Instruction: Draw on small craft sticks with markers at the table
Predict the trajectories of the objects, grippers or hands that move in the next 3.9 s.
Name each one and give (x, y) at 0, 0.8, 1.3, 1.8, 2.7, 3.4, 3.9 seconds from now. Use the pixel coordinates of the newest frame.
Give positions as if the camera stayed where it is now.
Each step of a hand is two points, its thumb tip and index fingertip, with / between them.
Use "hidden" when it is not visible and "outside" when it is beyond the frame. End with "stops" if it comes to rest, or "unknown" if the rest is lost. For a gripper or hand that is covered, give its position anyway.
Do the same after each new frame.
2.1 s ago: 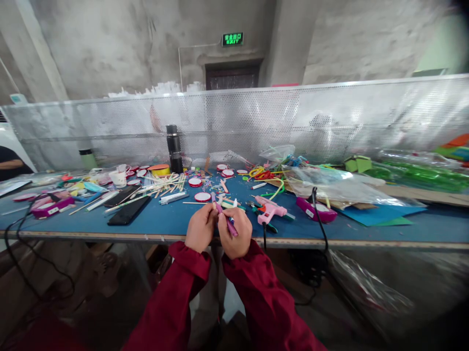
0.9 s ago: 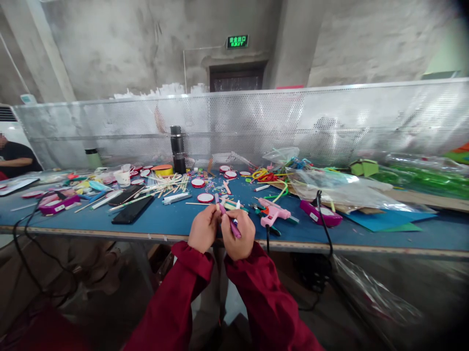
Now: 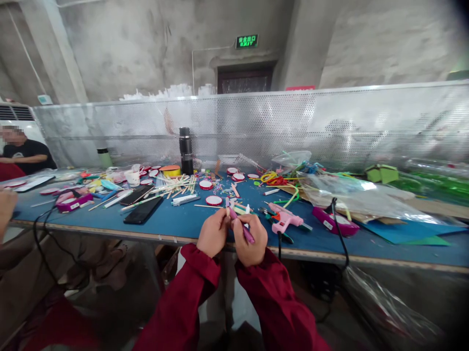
purple marker: (243, 228) (244, 227) (245, 227) (245, 228) (244, 226) (245, 225) (242, 217)
right hand: (238, 219)/(236, 222) (238, 220)/(238, 221) (238, 219)/(238, 220) (238, 219)/(238, 220) (238, 218)/(237, 221) (241, 216)/(238, 222) (238, 210)/(237, 217)

